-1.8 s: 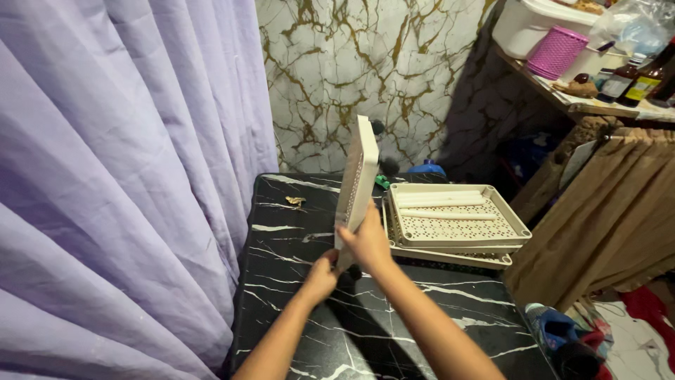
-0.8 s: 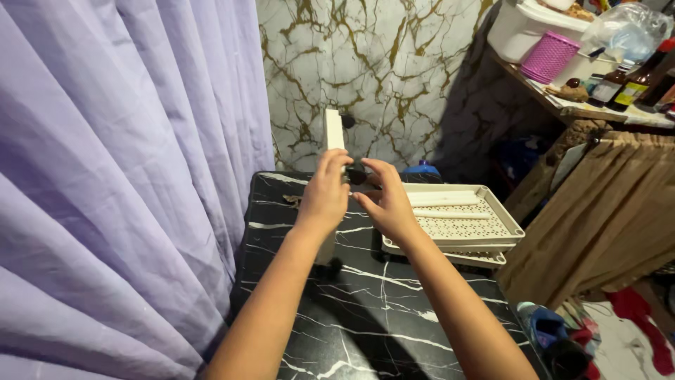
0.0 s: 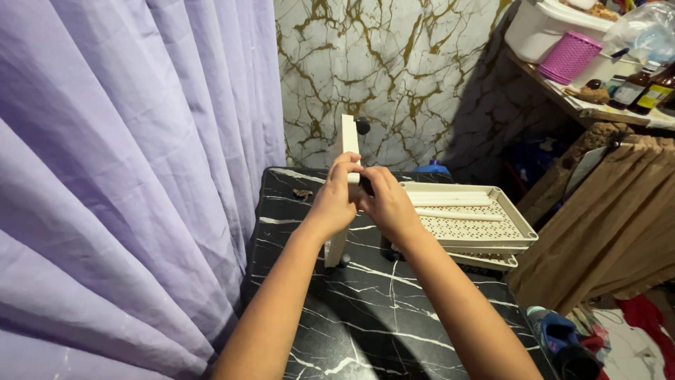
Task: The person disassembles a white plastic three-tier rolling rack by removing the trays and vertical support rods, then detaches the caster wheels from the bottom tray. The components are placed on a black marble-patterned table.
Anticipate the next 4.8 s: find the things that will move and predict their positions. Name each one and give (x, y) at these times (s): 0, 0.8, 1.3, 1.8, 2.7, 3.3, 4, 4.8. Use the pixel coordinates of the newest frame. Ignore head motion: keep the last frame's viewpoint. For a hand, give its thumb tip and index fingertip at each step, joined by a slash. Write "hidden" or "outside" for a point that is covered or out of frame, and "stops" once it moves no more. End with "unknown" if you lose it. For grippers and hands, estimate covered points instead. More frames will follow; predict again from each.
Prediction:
black caster wheel: (367, 183) (371, 182) (371, 184) (369, 186) (367, 185) (367, 186) (366, 187) (374, 224)
left hand: (354, 201)/(357, 168) (359, 201)/(358, 172) (356, 201)/(360, 175) (358, 200)/(357, 171) (363, 195)/(356, 169) (362, 198)/(358, 173) (353, 198)/(356, 172) (357, 226)/(361, 207)
right hand: (362, 197)/(364, 173) (367, 170)/(368, 183) (369, 176)/(371, 186) (371, 183)/(376, 166) (361, 191)/(366, 175) (361, 173)/(365, 181) (362, 191)/(365, 178) (365, 222)/(369, 218)

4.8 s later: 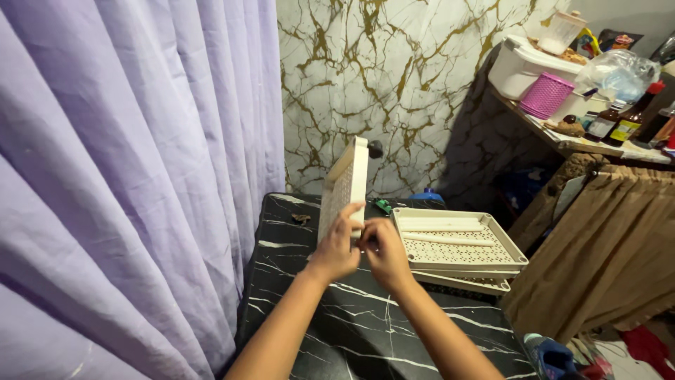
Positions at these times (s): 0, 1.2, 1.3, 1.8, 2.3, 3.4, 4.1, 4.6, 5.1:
white perforated plastic tray with wheels: (344, 201) (343, 217) (343, 218) (327, 211) (340, 215) stops
black caster wheel: (371, 243) (359, 243) (359, 242) (358, 230) (354, 236) (359, 242) (357, 242) (357, 239) (354, 233)
left hand: (355, 244)/(358, 226) (349, 258)/(349, 226) (352, 258)/(350, 225) (349, 249)/(351, 224) (350, 241)/(347, 223) (348, 250)/(341, 214) (349, 252)/(340, 208) (349, 248)/(346, 222) (350, 243)/(347, 223)
right hand: (362, 241)/(367, 237) (354, 254)/(356, 232) (355, 254)/(359, 233) (353, 243)/(355, 234) (349, 242)/(353, 237) (353, 251)/(361, 232) (368, 247)/(375, 228) (351, 249)/(355, 230) (351, 238)/(355, 236)

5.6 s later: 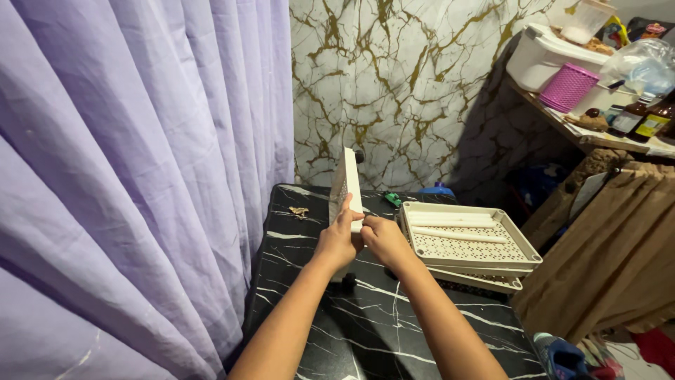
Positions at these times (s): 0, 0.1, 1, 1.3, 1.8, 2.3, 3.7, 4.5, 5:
white perforated plastic tray with wheels: (346, 207) (347, 206) (353, 206) (355, 208) (354, 208) (354, 210) (357, 209) stops
black caster wheel: (367, 226) (368, 226) (373, 227) (368, 232) (384, 238) (386, 235) (377, 231) (381, 229) (384, 229)
left hand: (364, 240)/(357, 204) (361, 242)/(358, 215) (364, 242)/(351, 196) (363, 245)/(355, 196) (364, 242)/(353, 195) (362, 240)/(349, 194) (366, 244)/(356, 196) (367, 244)/(364, 214) (387, 245)/(369, 212)
right hand: (366, 227)/(365, 230) (366, 227)/(365, 229) (366, 232)/(367, 226) (368, 229)/(368, 233) (383, 224)/(381, 225) (396, 232)/(388, 227) (381, 237)/(384, 224) (383, 241)/(394, 212) (390, 233)/(387, 222)

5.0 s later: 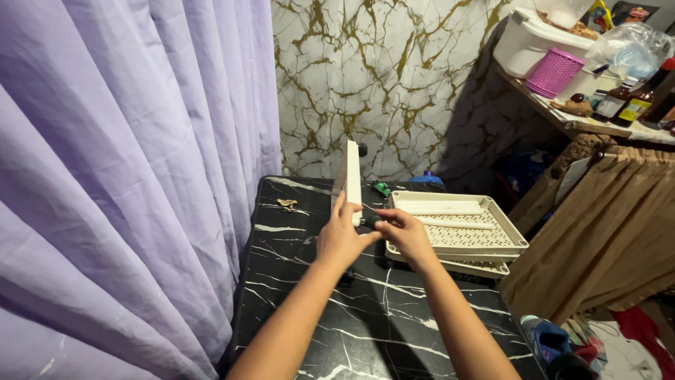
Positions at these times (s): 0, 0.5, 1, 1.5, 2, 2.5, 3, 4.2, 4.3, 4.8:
white perforated plastic tray with wheels: (349, 203) (344, 206) (344, 205) (337, 226) (337, 199) (347, 207) (338, 188) (346, 210) stops
black caster wheel: (373, 221) (361, 225) (366, 223) (368, 243) (370, 263) (367, 268) (370, 236) (374, 249) stops
left hand: (376, 237)/(357, 205) (372, 229)/(337, 203) (363, 235)/(339, 203) (346, 200)/(334, 193) (335, 206)/(325, 186) (344, 211)/(340, 193) (351, 203)/(355, 198) (355, 221)/(360, 215) stops
right hand: (380, 225)/(376, 214) (366, 227)/(364, 218) (359, 233)/(361, 216) (359, 264)/(358, 260) (419, 226)/(402, 212) (382, 226)/(364, 221) (385, 195)/(358, 195) (381, 201)/(360, 198) (378, 203)/(357, 199) (368, 201)/(351, 200)

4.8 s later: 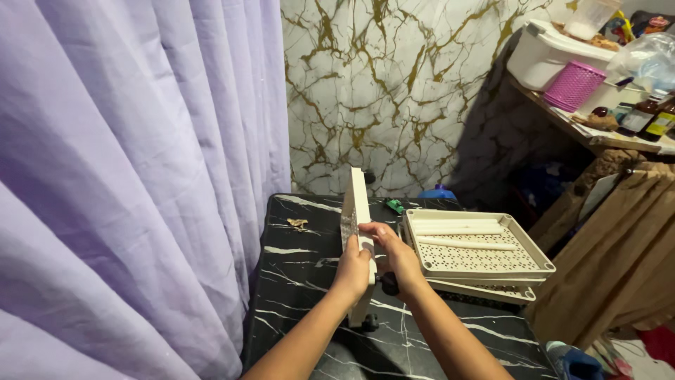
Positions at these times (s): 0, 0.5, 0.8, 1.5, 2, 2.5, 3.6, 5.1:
white perforated plastic tray with wheels: (358, 237) (358, 237) (354, 236) (350, 225) (354, 219) (354, 220) (372, 231) (354, 208)
black caster wheel: (389, 283) (386, 283) (388, 278) (381, 255) (371, 241) (370, 243) (360, 253) (324, 225)
left hand: (366, 249)/(367, 241) (363, 250)/(369, 240) (361, 248)/(362, 245) (361, 248)/(359, 249) (355, 229)/(352, 232) (355, 230)/(343, 225) (367, 256)/(339, 226) (322, 233)/(316, 201)
right hand: (382, 229)/(363, 227) (390, 229)/(370, 231) (405, 246)/(395, 245) (375, 259)/(377, 249) (372, 250)/(380, 220) (367, 255)/(370, 230) (385, 288)/(382, 251) (336, 233)/(325, 195)

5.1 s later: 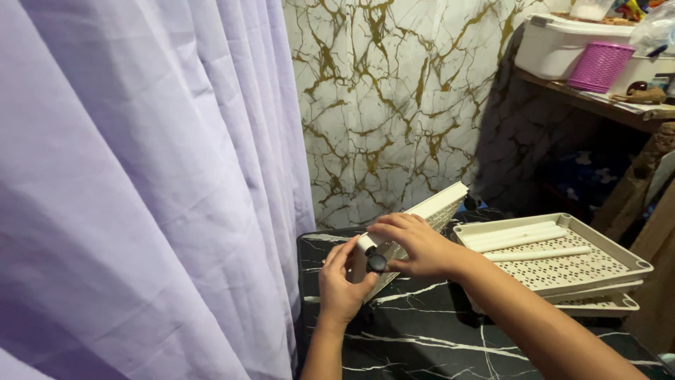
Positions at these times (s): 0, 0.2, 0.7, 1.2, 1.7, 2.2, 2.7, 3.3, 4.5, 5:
white perforated plastic tray with wheels: (407, 237) (406, 238) (385, 235) (370, 234) (375, 233) stops
black caster wheel: (377, 263) (376, 264) (368, 256) (407, 256) (417, 249) (419, 247) (415, 251) (420, 249) (418, 252) (405, 257)
left hand: (376, 273)/(360, 236) (374, 273)/(359, 237) (373, 268)/(344, 241) (386, 268)/(377, 250) (392, 267)/(388, 247) (392, 267)/(388, 247) (392, 268)/(386, 247) (392, 266)/(385, 246) (382, 263)/(378, 239) (391, 263)/(374, 240)
right hand: (391, 270)/(371, 228) (390, 271)/(370, 231) (381, 262)/(371, 225) (402, 269)/(399, 245) (418, 237)/(417, 255) (424, 251)/(412, 238) (425, 253)/(417, 241) (422, 258)/(411, 237) (414, 265)/(424, 246) (405, 271)/(413, 249)

